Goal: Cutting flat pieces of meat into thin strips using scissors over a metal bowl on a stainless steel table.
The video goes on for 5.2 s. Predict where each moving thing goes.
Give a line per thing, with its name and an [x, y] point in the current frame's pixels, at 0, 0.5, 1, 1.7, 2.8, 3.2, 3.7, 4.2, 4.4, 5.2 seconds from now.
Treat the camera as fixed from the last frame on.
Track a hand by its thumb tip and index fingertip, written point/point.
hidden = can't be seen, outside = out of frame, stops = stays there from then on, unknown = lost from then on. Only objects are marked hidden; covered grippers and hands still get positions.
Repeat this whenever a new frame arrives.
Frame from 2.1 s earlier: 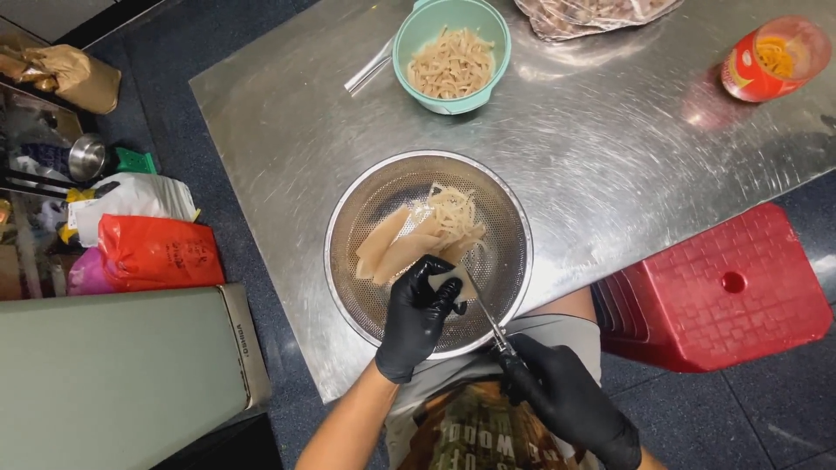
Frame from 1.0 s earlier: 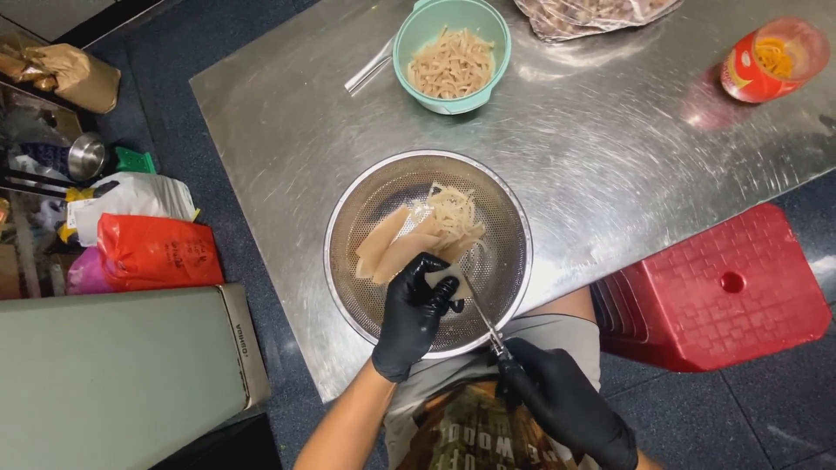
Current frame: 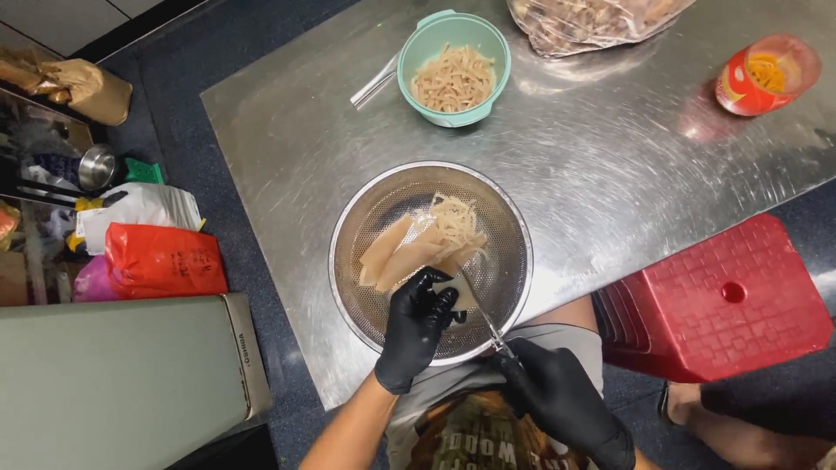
right hand: [498, 357]/[498, 375] [498, 362]/[483, 354] [497, 363]/[492, 370] [502, 365]/[488, 361] [499, 359]/[497, 377] [501, 367]/[485, 360] [496, 364]/[483, 359] [494, 362]/[488, 370] [492, 359]/[486, 374] [506, 360]/[489, 344]

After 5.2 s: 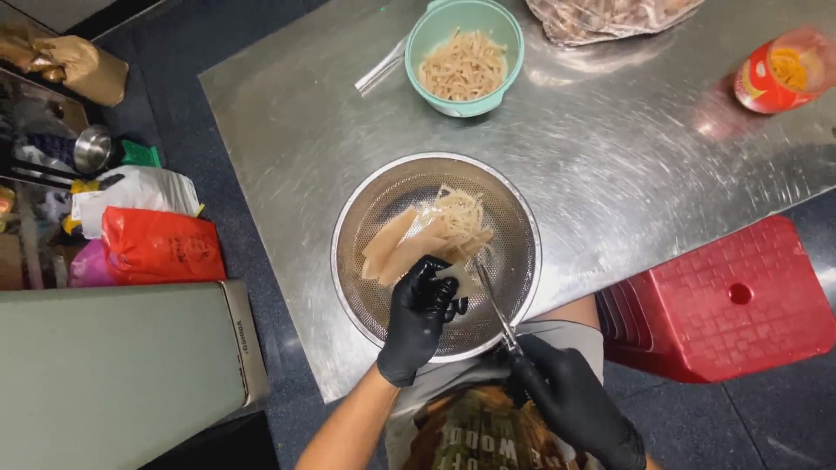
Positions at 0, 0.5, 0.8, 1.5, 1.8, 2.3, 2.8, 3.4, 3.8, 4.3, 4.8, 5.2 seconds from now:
left hand: [455, 280]/[456, 277] [466, 289]/[466, 291] [466, 290]/[463, 287] [451, 278]/[452, 276] [465, 283]/[472, 287] [468, 287]/[467, 292] [460, 285]/[455, 283] [466, 289]/[465, 298] [465, 289]/[469, 295] [459, 286]/[460, 293] [467, 293]/[474, 297] [456, 283]/[463, 286]
right hand: [512, 358]/[494, 341] [505, 358]/[489, 352] [508, 361]/[497, 361] [511, 361]/[491, 356] [504, 353]/[490, 356] [504, 359]/[496, 368] [505, 362]/[493, 363] [504, 363]/[491, 359] [500, 364]/[507, 378] [509, 364]/[490, 355] [507, 361]/[494, 362] [507, 360]/[497, 368]

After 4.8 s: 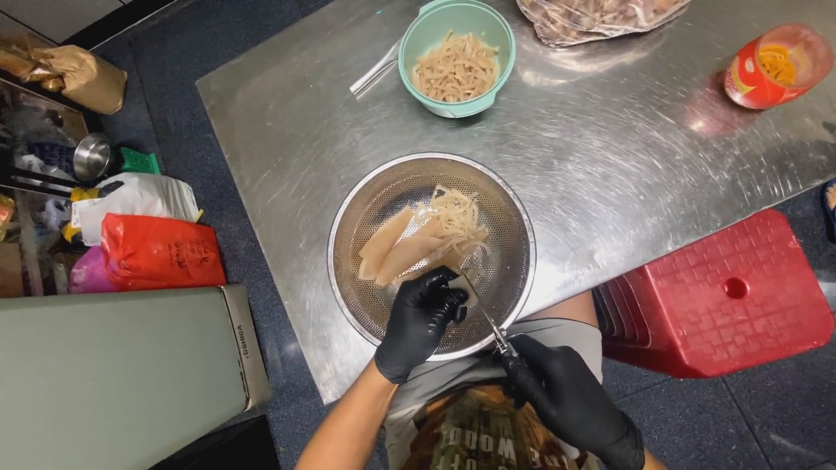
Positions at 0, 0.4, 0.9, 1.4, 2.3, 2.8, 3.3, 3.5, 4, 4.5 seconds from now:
left hand: [464, 293]/[471, 296] [453, 282]/[459, 286] [449, 280]/[452, 290] [449, 281]/[453, 282] [454, 290]/[457, 284] [456, 284]/[459, 294] [451, 290]/[458, 293] [446, 278]/[448, 286] [455, 283]/[454, 309] [445, 278]/[450, 286]
right hand: [505, 360]/[492, 361] [504, 359]/[495, 367] [509, 359]/[494, 357] [506, 366]/[492, 362] [503, 360]/[493, 366] [507, 361]/[487, 357] [507, 359]/[512, 379] [509, 366]/[490, 358] [503, 362]/[492, 362] [512, 367]/[495, 365]

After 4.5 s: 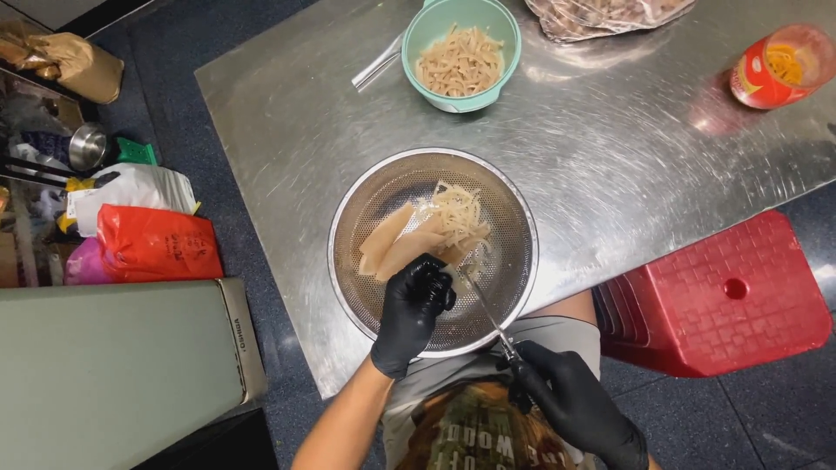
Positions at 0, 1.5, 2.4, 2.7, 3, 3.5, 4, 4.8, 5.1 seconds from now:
metal kitchen scissors: [502, 336] [499, 331] [498, 334] [498, 334] [498, 334] [511, 336] [497, 335] [488, 345] [487, 348]
flat pale piece of meat: [457, 279] [465, 286] [465, 291] [465, 293] [464, 290] [452, 283] [462, 290] [455, 300] [455, 306]
left hand: [447, 275]/[451, 283] [460, 284]/[448, 311] [460, 287]/[469, 306] [462, 290]/[463, 308] [461, 286]/[454, 310] [443, 284]/[438, 297] [457, 287]/[446, 314] [461, 305]/[467, 315] [453, 284]/[463, 312]
right hand: [512, 365]/[495, 363] [511, 356]/[495, 364] [509, 365]/[501, 362] [507, 365]/[501, 359] [508, 367]/[508, 370] [520, 360]/[500, 349] [507, 361]/[492, 359] [505, 374]/[480, 375] [504, 379]/[486, 392]

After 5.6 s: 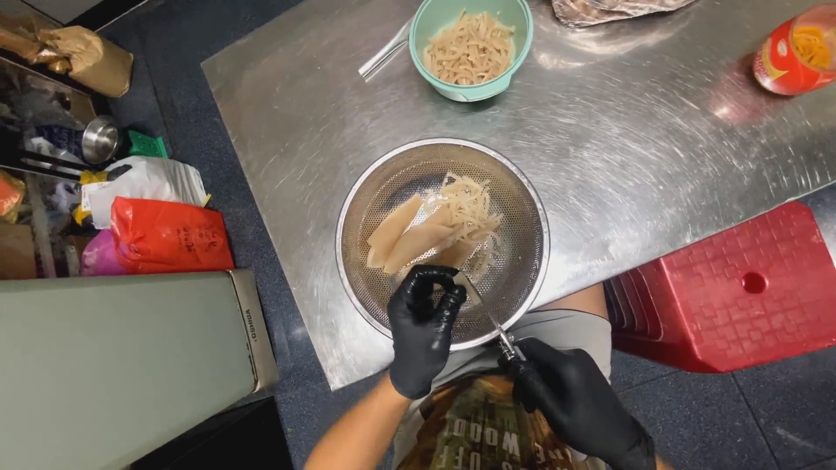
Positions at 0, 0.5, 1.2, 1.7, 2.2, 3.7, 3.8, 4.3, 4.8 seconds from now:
left hand: [460, 286]/[454, 280] [457, 283]/[458, 285] [456, 280]/[455, 283] [463, 280]/[459, 286] [457, 277]/[453, 290] [464, 294]/[468, 302] [468, 294]/[471, 301] [483, 309]/[492, 306] [473, 294]/[475, 309]

